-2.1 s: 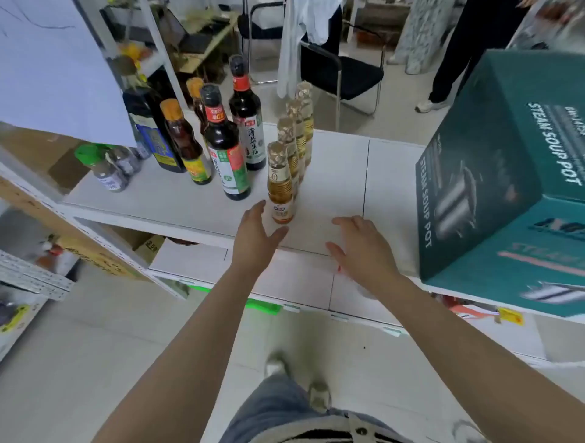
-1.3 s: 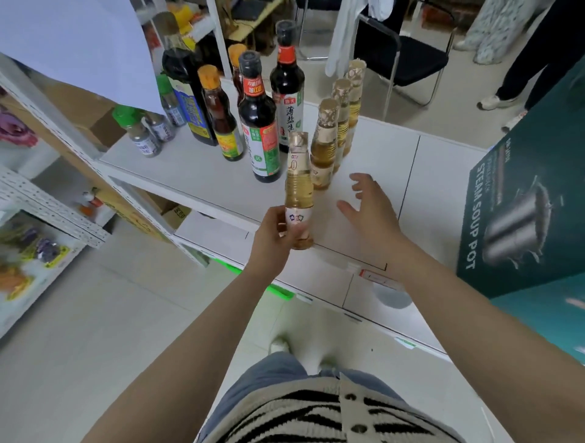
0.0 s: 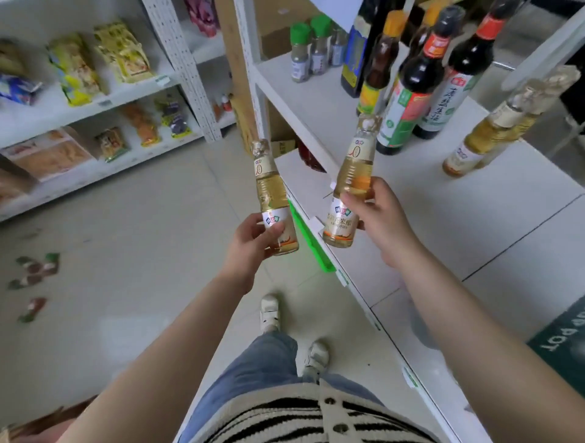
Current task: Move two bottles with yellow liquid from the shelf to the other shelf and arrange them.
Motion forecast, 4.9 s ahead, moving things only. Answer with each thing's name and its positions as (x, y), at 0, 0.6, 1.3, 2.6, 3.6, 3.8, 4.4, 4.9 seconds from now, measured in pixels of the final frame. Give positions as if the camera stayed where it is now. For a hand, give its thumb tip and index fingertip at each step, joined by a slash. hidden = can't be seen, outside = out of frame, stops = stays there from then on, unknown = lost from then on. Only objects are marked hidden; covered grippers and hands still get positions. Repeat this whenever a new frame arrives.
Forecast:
small bottle of yellow vinegar: (273, 199) (24, 239) outside outside outside outside outside outside
small bottle of yellow vinegar: (353, 183) (38, 208) outside outside outside outside outside outside
left hand: (281, 226)/(280, 222) (43, 257)/(54, 254) outside outside outside outside outside outside
right hand: (341, 194)/(348, 187) (92, 215)/(99, 214) outside outside outside outside outside outside

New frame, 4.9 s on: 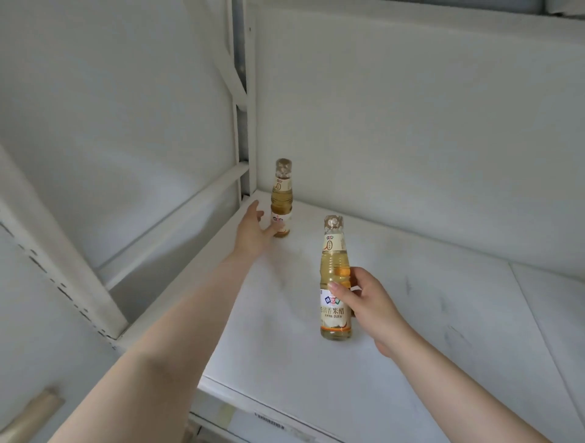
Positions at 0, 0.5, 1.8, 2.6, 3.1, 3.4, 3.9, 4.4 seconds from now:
small bottle of yellow vinegar: (335, 279) (273, 233) (268, 214) (356, 288) hidden hidden hidden hidden
left hand: (282, 223)/(257, 204) (279, 219)/(273, 205) (272, 207)/(265, 191) outside unknown
right hand: (329, 282)/(331, 275) (264, 249)/(279, 231) (262, 235)/(278, 217) outside unknown

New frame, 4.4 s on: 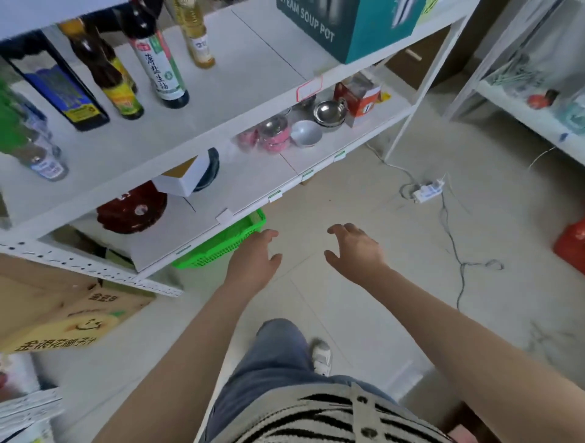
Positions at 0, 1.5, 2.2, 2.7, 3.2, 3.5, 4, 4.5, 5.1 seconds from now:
small bottle of yellow vinegar: (194, 29) (195, 20) (232, 61) (247, 154) outside outside outside hidden hidden
small bottle of yellow vinegar: hidden outside outside (241, 40) (222, 351) outside outside hidden hidden
left hand: (279, 251)/(275, 230) (217, 43)/(202, 42) (250, 68)/(246, 83) (263, 162)/(260, 166) (256, 425)/(261, 415) outside outside unknown
right hand: (326, 247)/(330, 225) (238, 34)/(237, 28) (190, 20)/(187, 12) (239, 70)/(237, 62) (230, 351)/(226, 349) outside outside unknown

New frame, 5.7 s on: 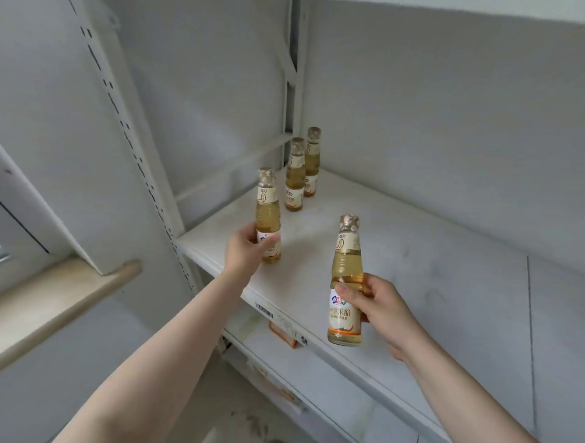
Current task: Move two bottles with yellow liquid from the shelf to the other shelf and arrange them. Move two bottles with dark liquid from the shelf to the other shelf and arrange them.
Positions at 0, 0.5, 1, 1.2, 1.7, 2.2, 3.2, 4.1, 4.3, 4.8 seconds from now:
small bottle of yellow vinegar: (268, 217) (279, 191) (281, 192) (284, 190) (284, 190) (284, 190) (284, 190) (284, 190) hidden hidden
small bottle of yellow vinegar: (346, 281) (316, 220) (294, 209) (284, 205) (232, 189) (242, 188) (241, 192) (280, 238) hidden hidden
left hand: (279, 234)/(274, 225) (284, 208)/(281, 193) (284, 209)/(281, 194) (280, 210)/(264, 193) (254, 196)/(253, 188) (264, 195)/(261, 185) (261, 197)/(259, 187) (437, 415)/(461, 380) outside unknown
right hand: (335, 287)/(335, 283) (319, 246)/(322, 243) (300, 235)/(305, 232) (289, 233)/(298, 228) (234, 222)/(254, 208) (247, 225)/(265, 213) (247, 227)/(266, 214) (470, 442)/(502, 412) outside unknown

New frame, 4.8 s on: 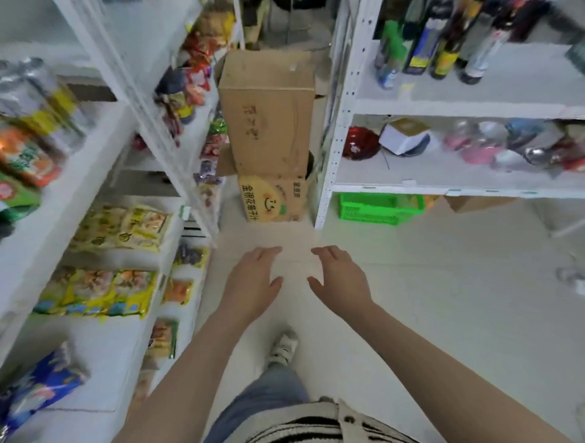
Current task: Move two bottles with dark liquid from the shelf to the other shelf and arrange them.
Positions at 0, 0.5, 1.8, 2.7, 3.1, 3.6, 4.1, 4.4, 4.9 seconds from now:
dark soy sauce bottle with red neck label: (489, 46) (489, 46) (489, 46) (496, 36) (516, 79) (498, 164) (487, 313) (449, 397) outside
left hand: (281, 272)/(279, 242) (371, 220)/(379, 201) (504, 64)/(490, 50) (527, 18)/(516, 11) (545, 49)/(536, 44) (492, 139)/(486, 144) (469, 307)/(460, 313) (420, 417)/(416, 420) outside
right hand: (310, 274)/(313, 245) (409, 241)/(422, 226) (526, 93)/(530, 83) (491, 58)/(489, 48) (526, 101)/(511, 92) (523, 170)/(503, 169) (525, 322)/(501, 319) (493, 402)/(460, 402) outside

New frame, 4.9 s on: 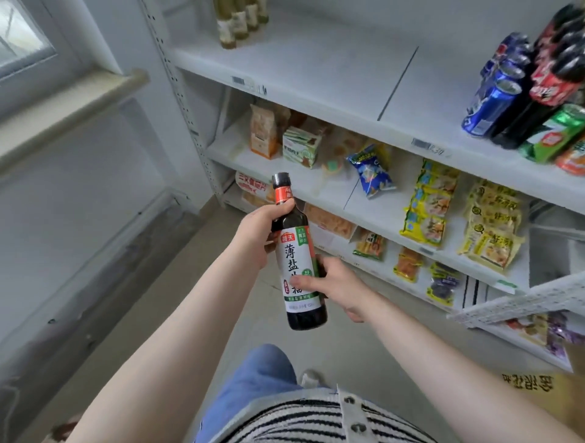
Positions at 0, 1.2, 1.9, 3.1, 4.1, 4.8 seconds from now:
dark soy sauce bottle with red neck label: (297, 253) (291, 10) outside outside hidden hidden
left hand: (297, 204)/(293, 210) outside outside (301, 25)/(292, 18) (493, 377)/(535, 399) outside
right hand: (289, 282)/(289, 264) (286, 44)/(291, 31) (276, 11)/(285, 3) (327, 38)/(342, 30) (479, 437)/outside outside

